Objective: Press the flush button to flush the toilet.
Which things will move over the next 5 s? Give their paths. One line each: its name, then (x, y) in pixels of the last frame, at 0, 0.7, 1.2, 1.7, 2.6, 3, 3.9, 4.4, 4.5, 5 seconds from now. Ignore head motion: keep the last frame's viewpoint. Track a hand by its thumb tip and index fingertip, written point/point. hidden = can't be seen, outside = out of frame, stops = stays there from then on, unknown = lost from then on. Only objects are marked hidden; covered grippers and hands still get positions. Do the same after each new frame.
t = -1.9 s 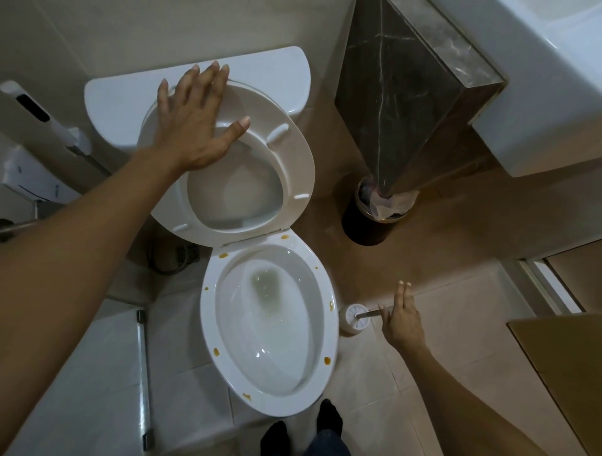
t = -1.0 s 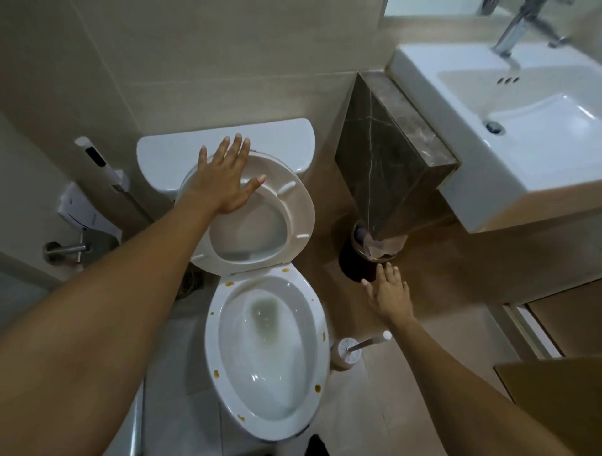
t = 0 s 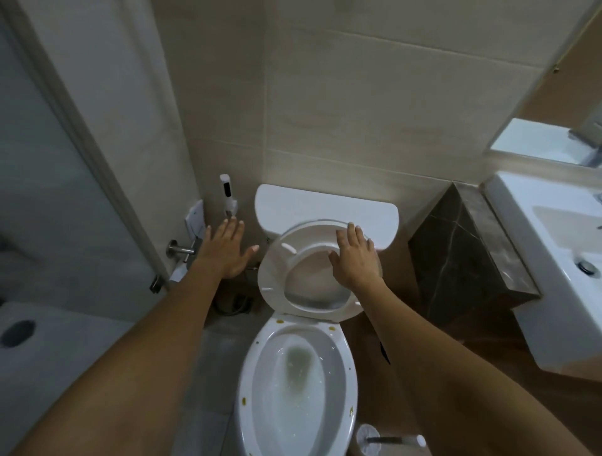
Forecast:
left hand: (255, 244)/(241, 218) (238, 246)/(231, 225) (250, 244)/(243, 227) (262, 244)/(258, 223) (267, 245)/(263, 227) stops
right hand: (330, 248)/(340, 225) (272, 237)/(279, 214) (281, 230)/(288, 213) (281, 228)/(286, 209) stops

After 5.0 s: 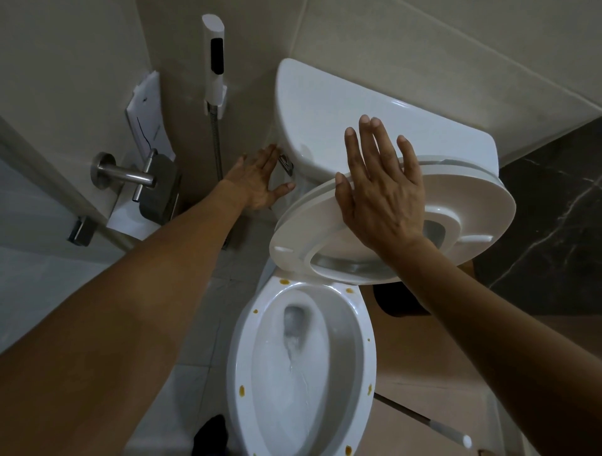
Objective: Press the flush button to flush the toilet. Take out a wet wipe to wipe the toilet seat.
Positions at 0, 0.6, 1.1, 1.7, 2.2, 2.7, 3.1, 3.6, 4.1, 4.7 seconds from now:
left hand: (292, 184)/(277, 147) (291, 185)/(278, 147) (291, 183)/(279, 146) (279, 179)/(263, 140) (342, 179)/(310, 113) (479, 288)/(373, 174) unknown
right hand: (344, 167)/(359, 122) (342, 168)/(359, 122) (344, 169)/(359, 124) (339, 173)/(358, 130) (463, 164)/(486, 123) outside/(594, 177) outside unknown

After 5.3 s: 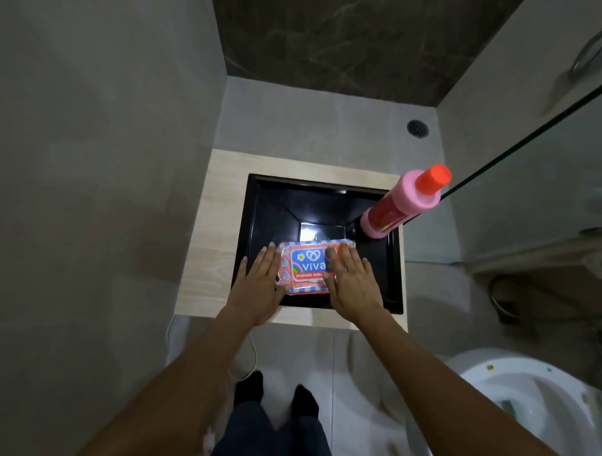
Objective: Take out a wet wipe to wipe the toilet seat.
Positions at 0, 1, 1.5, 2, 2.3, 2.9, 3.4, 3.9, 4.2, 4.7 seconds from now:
left hand: (288, 280)/(276, 245) (294, 283)/(282, 247) (295, 280)/(282, 248) (295, 282)/(282, 248) (295, 280)/(282, 244) (305, 270)/(295, 235) (306, 275)/(295, 236) stops
right hand: (327, 272)/(331, 245) (314, 278)/(314, 244) (315, 270)/(316, 244) (319, 226)/(321, 203) (321, 218)/(317, 192) (325, 237)/(320, 214) (324, 267)/(324, 254) (325, 267)/(328, 264) (329, 267)/(330, 260) (351, 242)/(347, 241)

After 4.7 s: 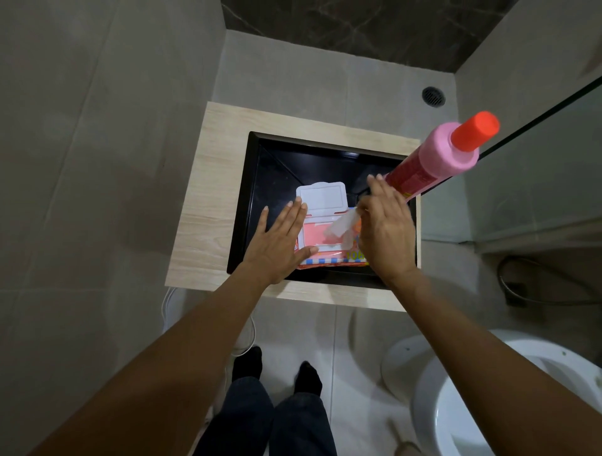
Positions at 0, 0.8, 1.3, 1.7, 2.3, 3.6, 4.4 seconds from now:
white wet wipe: (342, 225) (332, 227) (352, 217) (383, 172) (388, 201) (374, 229) (370, 205)
left hand: (316, 245)/(303, 202) (319, 248)/(302, 202) (317, 246)/(303, 201) (317, 247)/(302, 202) (326, 209)/(310, 164) (332, 272)/(324, 231) (320, 230)/(318, 195)
right hand: (367, 209)/(363, 207) (345, 238)/(347, 227) (383, 212)/(380, 207) (421, 170)/(417, 163) (413, 203)/(419, 201) (391, 260)/(392, 248) (377, 213)/(383, 205)

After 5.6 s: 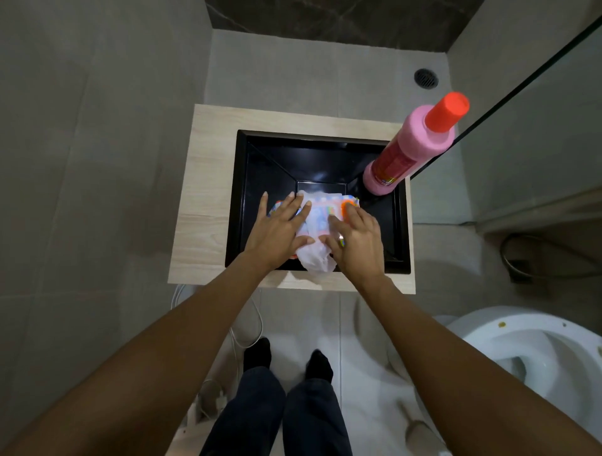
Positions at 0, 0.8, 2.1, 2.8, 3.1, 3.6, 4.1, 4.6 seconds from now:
white wet wipe: (318, 235) (359, 256) (502, 433) (452, 413) (454, 418) (454, 423) (456, 426) (465, 436)
left hand: (313, 233)/(309, 198) (353, 247)/(351, 248) (441, 380)/(461, 364) (436, 381)/(452, 373) (438, 383)/(453, 375) (443, 392)/(459, 382) (449, 400)/(464, 390) (447, 400)/(465, 390)
right hand: (327, 239)/(334, 225) (366, 272)/(379, 246) (501, 451)/(512, 435) (424, 417)/(442, 396) (425, 402)/(439, 393) (427, 413)/(443, 403) (432, 424)/(450, 412) (442, 432)/(460, 426)

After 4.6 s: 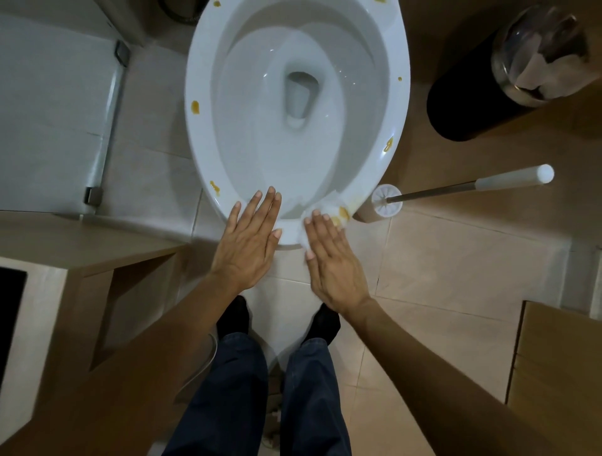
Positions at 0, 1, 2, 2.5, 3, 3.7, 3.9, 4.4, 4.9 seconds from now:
white wet wipe: (323, 217) (351, 195) (354, 196) (375, 190) (380, 180) (387, 143) (383, 161) (392, 142) (389, 131)
left hand: (276, 228)/(273, 195) (277, 229)/(274, 196) (303, 234)/(310, 202) (326, 220)/(337, 190) stops
right hand: (311, 247)/(313, 216) (339, 210)/(344, 183) (340, 214)/(338, 184) (353, 205)/(364, 177) (360, 195)/(370, 168) (371, 154)/(384, 126) (365, 175)/(379, 147) (376, 156)/(388, 129) (376, 140)/(389, 114)

